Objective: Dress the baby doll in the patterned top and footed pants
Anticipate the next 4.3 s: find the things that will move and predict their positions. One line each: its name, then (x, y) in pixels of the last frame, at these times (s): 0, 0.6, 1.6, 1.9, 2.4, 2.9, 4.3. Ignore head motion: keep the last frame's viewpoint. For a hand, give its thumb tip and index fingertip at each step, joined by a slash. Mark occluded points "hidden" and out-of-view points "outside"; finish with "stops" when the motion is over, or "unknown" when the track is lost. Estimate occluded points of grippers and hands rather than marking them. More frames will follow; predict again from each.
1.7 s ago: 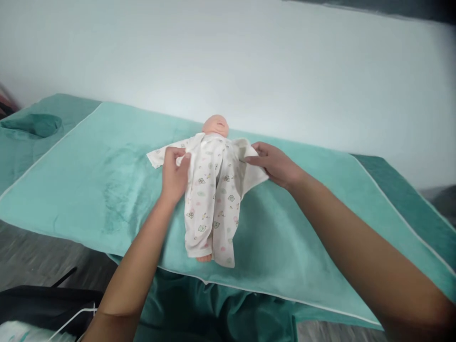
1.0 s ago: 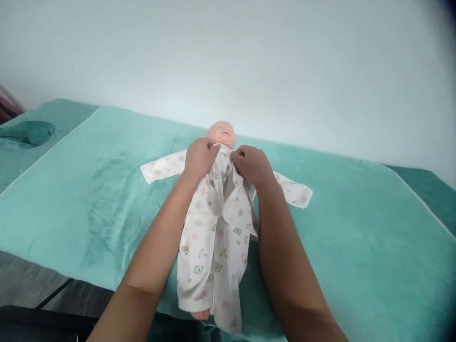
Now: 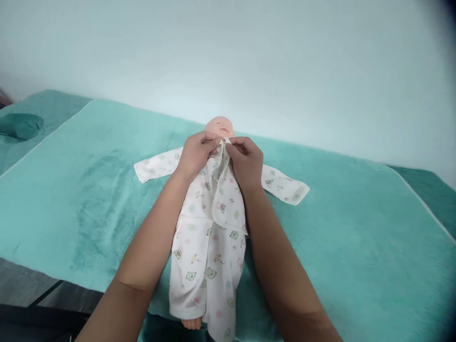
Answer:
left hand: (221, 141)/(221, 143) (220, 140)/(220, 145) (212, 152)/(212, 157) (215, 164)/(213, 164) (216, 162)/(215, 163) (217, 160)/(215, 162) (217, 164)/(216, 165)
right hand: (228, 147)/(226, 145) (225, 149)/(221, 149) (220, 166)/(226, 168) (218, 171)/(222, 173) (226, 165)/(226, 166) (226, 165)/(225, 164) (218, 172)/(222, 165)

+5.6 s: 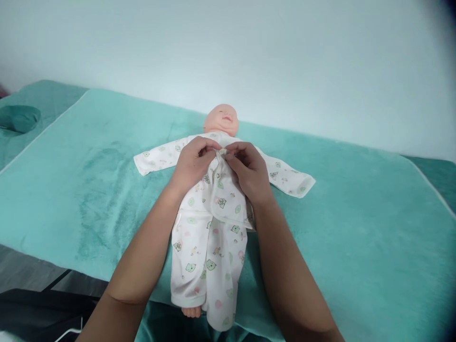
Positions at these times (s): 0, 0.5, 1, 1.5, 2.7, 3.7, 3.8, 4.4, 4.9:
left hand: (212, 153)/(220, 150) (212, 173)/(216, 175) (216, 178)/(214, 179) (224, 174)/(221, 178) (224, 181)/(220, 180) (215, 175)/(220, 175) stops
right hand: (227, 155)/(227, 151) (215, 181)/(228, 189) (223, 182)/(230, 192) (232, 183)/(235, 186) (220, 184)/(227, 184) (219, 182)/(229, 183) (219, 182)/(228, 182) (220, 180)/(226, 181) (221, 179)/(223, 179)

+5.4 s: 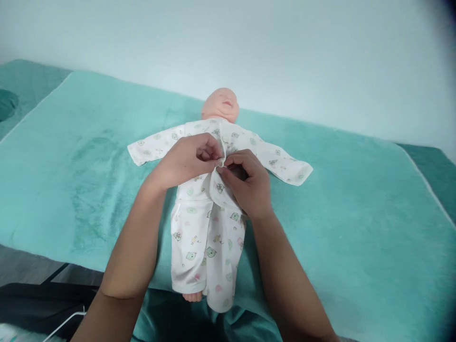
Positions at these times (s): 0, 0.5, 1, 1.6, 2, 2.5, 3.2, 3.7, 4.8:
left hand: (220, 163)/(219, 160) (218, 167)/(218, 160) (218, 158)/(210, 168) (187, 181)/(179, 184) (185, 206)/(188, 196) (180, 212)/(183, 209) (158, 194)/(165, 202) (158, 193)/(165, 202) (170, 191)/(174, 190)
right hand: (221, 168)/(223, 168) (222, 168)/(227, 166) (229, 168)/(228, 167) (230, 213)/(230, 208) (236, 218)/(236, 218) (234, 222)/(232, 220) (204, 303)/(195, 299) (198, 317)/(190, 332) (238, 322)/(239, 332)

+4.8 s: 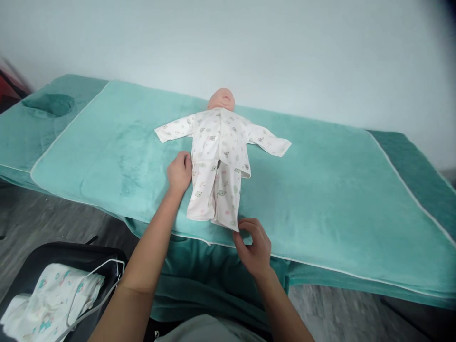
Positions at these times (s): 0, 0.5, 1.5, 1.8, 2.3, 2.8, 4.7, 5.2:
bundle of white baby clothes with teal prints: (54, 302) (54, 302) (54, 302) (54, 302) (54, 302) (54, 302) (48, 320) outside
left hand: (188, 157)/(190, 158) (186, 156)/(188, 156) (161, 136)/(161, 125) (155, 134)/(157, 126) (189, 142)/(190, 139) (209, 140)/(207, 130) (70, 322)/(67, 299) unknown
right hand: (237, 230)/(238, 229) (209, 217)/(211, 214) (274, 147)/(283, 142) (282, 147)/(284, 144) (243, 150)/(241, 156) (239, 152)/(235, 156) (255, 229)/(250, 221) (246, 258)/(238, 254)

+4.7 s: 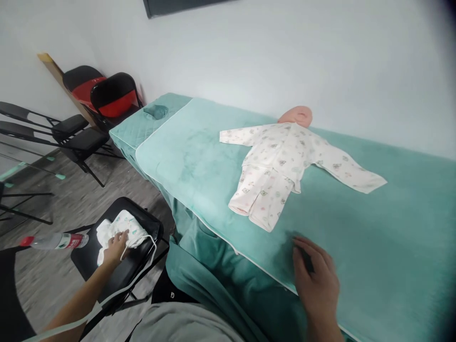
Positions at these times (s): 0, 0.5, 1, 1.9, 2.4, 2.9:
bundle of white baby clothes with teal prints: (121, 236) (136, 256) (168, 300) (332, 263) (425, 241) (425, 241)
right hand: (295, 252)/(292, 243) (274, 275)/(267, 268) outside/(175, 273) unknown

